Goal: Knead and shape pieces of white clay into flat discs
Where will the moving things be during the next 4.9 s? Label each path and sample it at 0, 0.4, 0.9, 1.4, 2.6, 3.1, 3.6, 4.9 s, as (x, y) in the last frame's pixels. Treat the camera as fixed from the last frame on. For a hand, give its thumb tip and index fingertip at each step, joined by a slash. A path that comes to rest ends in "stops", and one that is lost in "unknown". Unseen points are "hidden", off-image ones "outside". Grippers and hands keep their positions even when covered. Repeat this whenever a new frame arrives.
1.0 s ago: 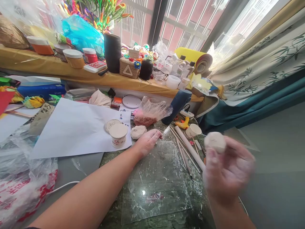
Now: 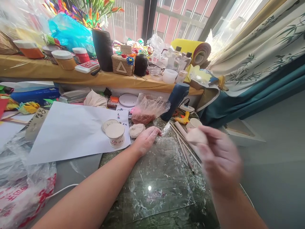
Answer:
small lump of white clay: (196, 137) (163, 149) (215, 133) (163, 149) (185, 131) (163, 150) hidden (158, 159)
right hand: (195, 147)/(197, 131) (171, 154)/(173, 143) (196, 143)/(206, 130) (163, 150)/(162, 144) (182, 141)/(186, 130) (165, 155)/(167, 144) unknown

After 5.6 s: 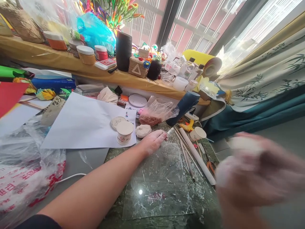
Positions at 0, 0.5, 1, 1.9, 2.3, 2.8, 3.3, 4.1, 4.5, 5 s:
small lump of white clay: (246, 147) (165, 155) (162, 155) (163, 156) (163, 155) (255, 140) (163, 157) (163, 155) (170, 152) (182, 146)
right hand: (224, 154)/(232, 137) (166, 159)/(164, 152) (176, 162)/(176, 154) (173, 165)/(173, 155) (161, 160)/(161, 150) (226, 152)/(239, 137) (162, 160)/(165, 148) (160, 160)/(159, 146) (167, 157)/(167, 147) (184, 145)/(181, 141)

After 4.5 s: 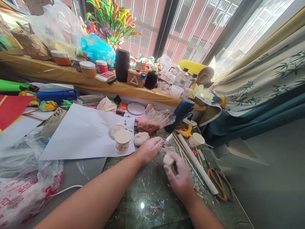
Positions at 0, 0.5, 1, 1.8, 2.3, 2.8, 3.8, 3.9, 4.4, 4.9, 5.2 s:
small lump of white clay: (168, 160) (180, 154) (168, 156) (166, 164) (163, 160) (157, 164) (157, 164) (157, 164) (161, 150) (162, 163) (160, 162)
right hand: (165, 166)/(165, 155) (183, 153)/(179, 149) (165, 202)/(162, 185) (162, 166)/(163, 161) (166, 155)/(160, 155) (176, 179)/(179, 158) unknown

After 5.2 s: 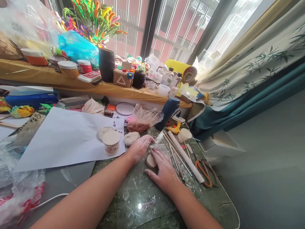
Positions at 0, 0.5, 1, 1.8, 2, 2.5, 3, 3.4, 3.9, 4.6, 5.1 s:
small lump of white clay: (151, 160) (167, 147) (148, 162) (158, 148) (160, 146) (156, 152) (152, 158) (149, 163) (162, 154) (150, 158) (157, 151)
left hand: (151, 137)/(155, 144) (152, 137)/(155, 144) (152, 138)/(155, 144) (153, 139)/(156, 143) (159, 149)/(157, 142) (165, 161)/(167, 156) (150, 136)/(153, 141) (149, 135)/(153, 142) (146, 133)/(152, 141) stops
right hand: (148, 169)/(151, 150) (170, 144)/(164, 142) (163, 180)/(161, 163) unknown

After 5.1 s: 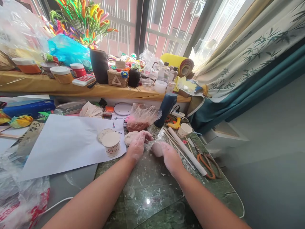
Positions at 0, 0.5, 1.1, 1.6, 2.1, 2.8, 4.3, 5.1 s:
small lump of white clay: (158, 149) (216, 137) (149, 154) (149, 154) (265, 130) (150, 158) (151, 167) (149, 159)
right hand: (159, 145)/(152, 145) (191, 144)/(190, 128) (148, 160)/(146, 150) (148, 160)/(145, 150) (237, 146)/(204, 119) (185, 161)/(177, 153) (152, 172)/(149, 164) (163, 166)/(160, 166)

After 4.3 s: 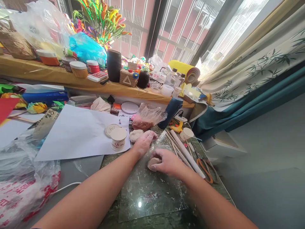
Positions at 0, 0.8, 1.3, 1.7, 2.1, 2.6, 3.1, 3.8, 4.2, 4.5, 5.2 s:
small lump of white clay: (154, 163) (153, 155) (152, 156) (150, 155) (153, 155) (150, 156) (151, 156) (150, 158) (152, 159) (151, 159) (155, 157)
left hand: (154, 132)/(157, 139) (155, 132)/(158, 139) (155, 132)/(158, 139) (154, 131)/(157, 138) (150, 130)/(157, 136) (145, 127)/(156, 132) (146, 126)/(157, 133) (149, 127)/(156, 133) (149, 127)/(157, 133) stops
right hand: (154, 168)/(152, 161) (166, 163)/(163, 163) (157, 157)/(154, 149) (146, 173)/(149, 148) (177, 125)/(178, 142) (150, 131)/(157, 146) (150, 142)/(153, 155) (146, 158)/(148, 153) (148, 163)/(150, 159) (147, 163)/(153, 145) (153, 160)/(153, 150)

